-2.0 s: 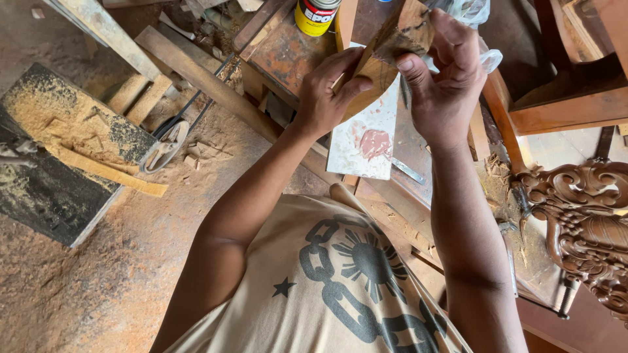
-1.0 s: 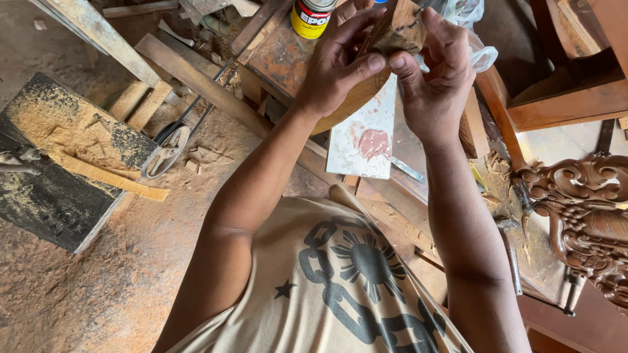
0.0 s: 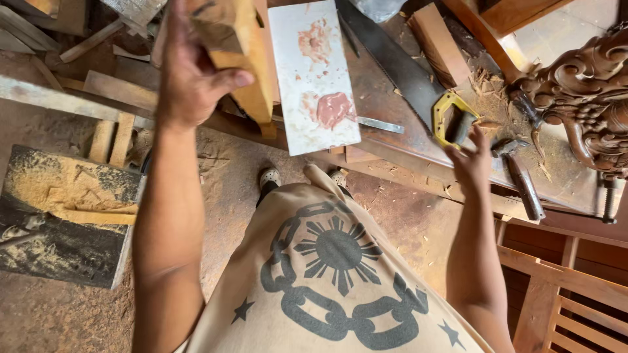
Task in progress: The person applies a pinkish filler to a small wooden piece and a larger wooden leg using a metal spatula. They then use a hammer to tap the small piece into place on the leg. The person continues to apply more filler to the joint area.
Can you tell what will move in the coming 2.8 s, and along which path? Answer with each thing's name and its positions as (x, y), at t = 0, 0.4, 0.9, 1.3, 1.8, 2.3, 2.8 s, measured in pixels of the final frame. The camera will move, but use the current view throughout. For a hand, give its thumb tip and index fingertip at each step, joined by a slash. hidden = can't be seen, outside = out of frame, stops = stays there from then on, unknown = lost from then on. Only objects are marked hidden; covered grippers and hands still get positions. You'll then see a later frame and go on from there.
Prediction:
curved wooden furniture leg with end block: (249, 67) (220, 122) (217, 279) (299, 297) (319, 302) (326, 265) (350, 252)
claw hammer with wooden handle: (519, 176) (513, 184) (486, 231) (395, 279) outside (365, 271) (361, 303)
left hand: (248, 80)/outside (214, 156)/(128, 81) (228, 313)/(158, 291) (292, 312)/(248, 303) (328, 313)/(284, 282) (335, 273)/(297, 251) (355, 269)/(341, 254)
right hand: (446, 150)/(474, 127) (490, 176)/(512, 168) (463, 224)/(475, 223) (393, 296)/(401, 289) outside/(433, 351) (364, 264)/(362, 249) (341, 257)/(340, 238)

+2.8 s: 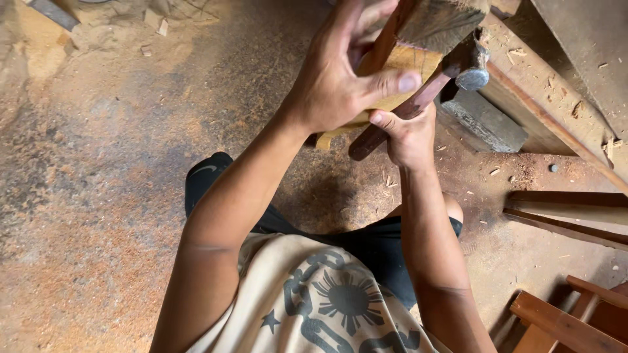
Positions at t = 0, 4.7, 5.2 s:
curved wooden furniture leg with end block: (404, 71) (375, 84) (378, 77)
right hand: (371, 116)/(383, 84) (375, 105)/(397, 70) (375, 105)/(398, 71)

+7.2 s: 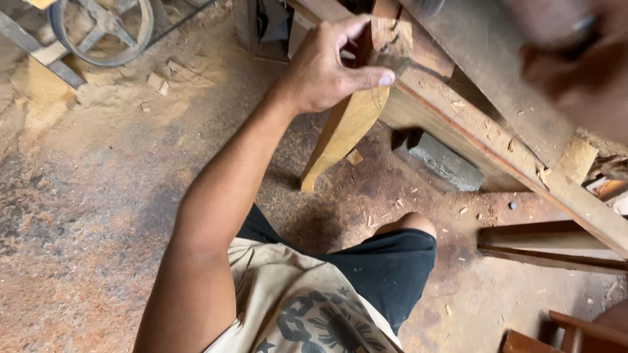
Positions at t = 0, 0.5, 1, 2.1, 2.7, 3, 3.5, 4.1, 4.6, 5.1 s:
curved wooden furniture leg with end block: (353, 116) (349, 103) (352, 108) (353, 102) (356, 116) (355, 114) (363, 104) (359, 117) (361, 104) (361, 123)
claw hammer with wooden handle: (549, 20) (522, 33) (494, 46) (625, 38) outside (507, 11) (508, 25) (510, 42) (564, 34) outside
left hand: (391, 75)/(389, 24) (387, 70)/(379, 22) (373, 61)/(382, 38) (385, 65)/(386, 20) (385, 70)/(390, 26) (390, 69)/(395, 29) (401, 67)/(404, 24) (403, 74)/(405, 29) (401, 69)/(404, 33) (403, 79)/(405, 35)
right hand: (492, 58)/(494, 34) (488, 65)/(484, 34) (497, 64)/(491, 26) (517, 69)/(523, 1) (519, 65)/outside (522, 66)/outside (513, 70)/(522, 3) (524, 75)/(535, 6) (525, 75)/(534, 10) (528, 76)/(540, 8)

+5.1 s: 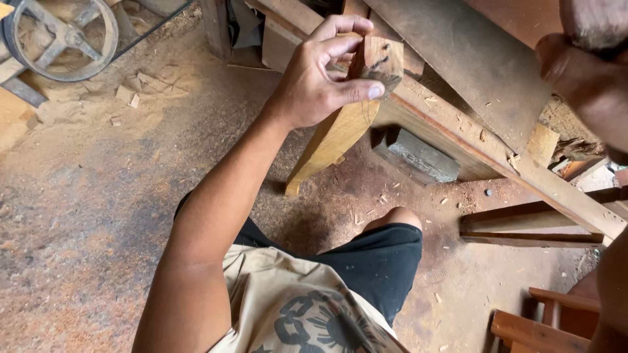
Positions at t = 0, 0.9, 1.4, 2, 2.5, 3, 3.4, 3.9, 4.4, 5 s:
curved wooden furniture leg with end block: (341, 127) (338, 120) (320, 101) (349, 107) (367, 127) (376, 143) (379, 150) (353, 129) (266, 103) (206, 61)
claw hammer with wooden handle: (594, 22) (515, 38) (359, 128) (364, 147) (378, 169) (387, 170) (388, 178) (373, 172) (356, 184) (340, 189)
left hand: (379, 82)/(378, 37) (369, 76)/(374, 32) (324, 136)/(308, 97) (350, 141)/(316, 105) (353, 156)/(346, 131) (362, 172)/(370, 160) (360, 178)/(376, 169) (337, 169)/(323, 131) (268, 126)/(264, 90) (182, 79)/(202, 52)
right hand: (499, 75)/(506, 8) (499, 77)/(511, 18) (338, 127)/(353, 117) (353, 130)/(359, 118) (379, 139)/(372, 130) (388, 142)/(373, 136) (394, 140)/(370, 134) (361, 155)/(362, 136) (345, 181)/(350, 171) (326, 192)/(334, 184)

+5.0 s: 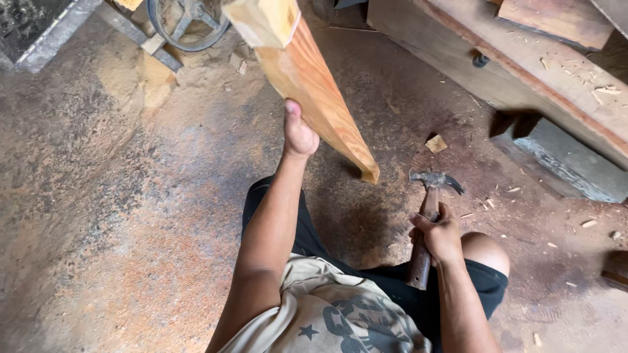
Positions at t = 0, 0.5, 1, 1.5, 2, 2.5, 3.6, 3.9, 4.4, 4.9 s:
curved wooden furniture leg with end block: (309, 88) (273, 58) outside hidden hidden outside hidden hidden hidden hidden
claw hammer with wooden handle: (428, 216) (397, 187) outside hidden hidden hidden hidden hidden hidden hidden
left hand: (287, 110)/(307, 80) (315, 86)/(298, 76) outside unknown
right hand: (412, 215)/(422, 207) (393, 192)/(397, 175) outside outside outside outside outside outside outside outside

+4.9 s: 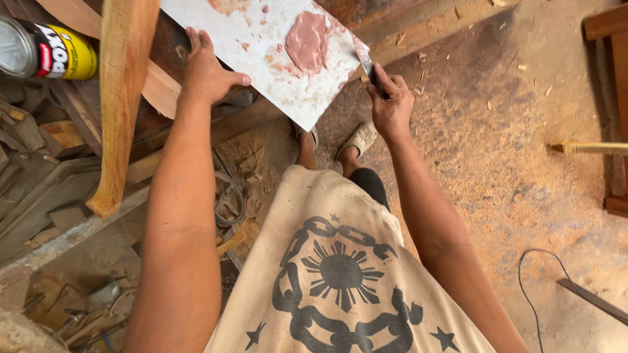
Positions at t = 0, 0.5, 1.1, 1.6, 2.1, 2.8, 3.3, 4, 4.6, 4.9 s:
narrow metal spatula knife: (368, 67) (373, 91) (363, 122) (347, 132) (340, 135) (335, 124) (333, 117) (394, 64) stops
left hand: (248, 81)/(195, 29) (247, 83)/(194, 31) (246, 78)/(194, 26) (244, 70)/(206, 26) (240, 66)/(209, 24) (234, 60)/(209, 32) (243, 49)/(226, 42) (246, 69)/(219, 37) stops
right hand: (369, 87)/(374, 66) (383, 107)/(377, 104) (366, 131)/(365, 117) (350, 141)/(344, 126) (344, 142)/(339, 128) (332, 124)/(331, 117) (341, 126)/(332, 111) (399, 76)/(391, 61) (393, 78)/(384, 66) (392, 78)/(381, 66)

